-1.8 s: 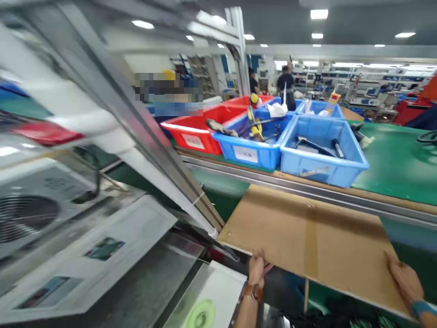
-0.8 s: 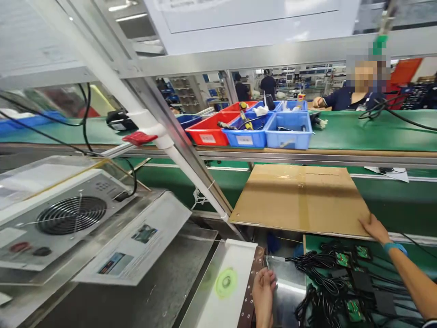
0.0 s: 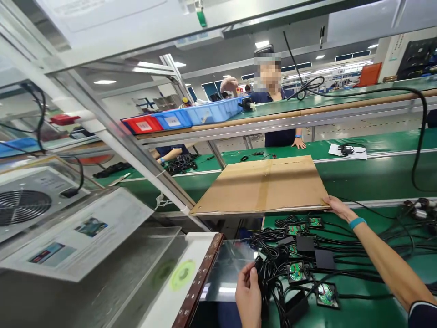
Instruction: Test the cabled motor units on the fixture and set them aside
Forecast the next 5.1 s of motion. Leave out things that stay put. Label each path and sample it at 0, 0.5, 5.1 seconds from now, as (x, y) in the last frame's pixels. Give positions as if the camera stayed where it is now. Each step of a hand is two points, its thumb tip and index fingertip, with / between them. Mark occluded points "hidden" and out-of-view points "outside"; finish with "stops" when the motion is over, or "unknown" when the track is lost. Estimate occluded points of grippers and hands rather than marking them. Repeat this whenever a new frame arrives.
left hand: (253, 269)/(252, 266) (279, 218)/(277, 216) unknown

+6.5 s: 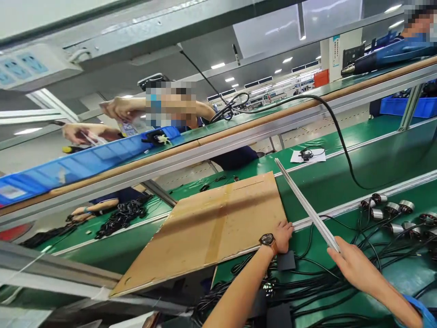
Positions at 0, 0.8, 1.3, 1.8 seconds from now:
aluminium profile bar: (309, 209) (292, 200) (285, 231) (295, 226)
left hand: (288, 244)/(295, 229) (282, 239)/(289, 229) (283, 235)/(289, 226) (285, 236)/(292, 226)
right hand: (329, 247)/(333, 257) (303, 228)/(304, 229) (285, 234)/(288, 230) (301, 227)/(299, 226)

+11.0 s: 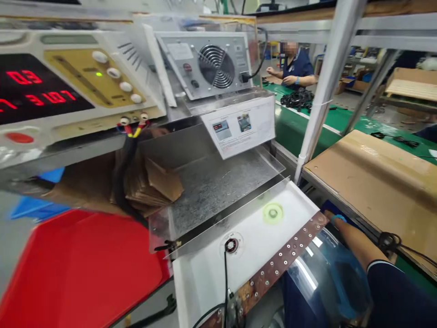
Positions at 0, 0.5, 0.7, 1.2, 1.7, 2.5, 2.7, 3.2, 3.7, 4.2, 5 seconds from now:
blue cloth: hidden (337, 216) (349, 233) (287, 231) (282, 216) (286, 217) (286, 219) (283, 216) (285, 220) (286, 215) (280, 218)
motor unit with black cable: hidden (232, 250) (226, 255) (216, 267) (232, 246) stops

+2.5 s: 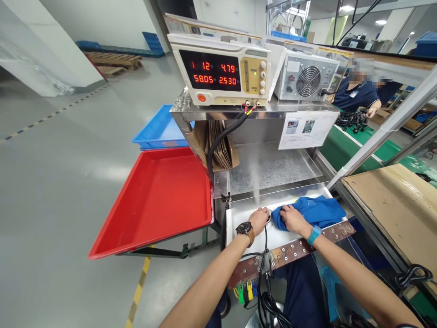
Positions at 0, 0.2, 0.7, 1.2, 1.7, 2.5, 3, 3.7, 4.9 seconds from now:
blue cloth: (314, 212) (315, 214) (312, 210) (313, 214) (313, 210) (309, 211) (309, 216) (311, 211) (298, 214)
right hand: (284, 217)/(281, 218) (286, 225)/(282, 226) (286, 208)/(283, 206) (291, 224)/(286, 222) (288, 213)/(286, 211) (277, 214)/(270, 209) (277, 240)/(274, 236) (287, 215)/(278, 208) (280, 227)/(277, 213)

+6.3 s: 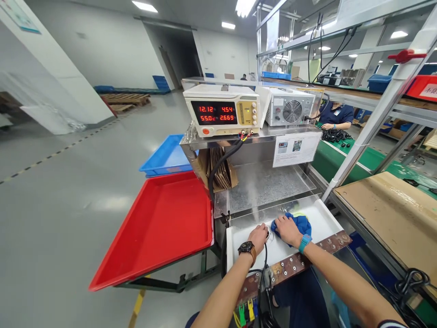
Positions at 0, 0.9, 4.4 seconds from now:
blue cloth: (295, 225) (299, 233) hidden
motor unit with black cable: (267, 233) (264, 238) outside
left hand: (266, 239)/(268, 234) (234, 278)/(238, 273) (403, 191)/(401, 189)
right hand: (276, 229)/(276, 225) (264, 244)/(265, 234) outside

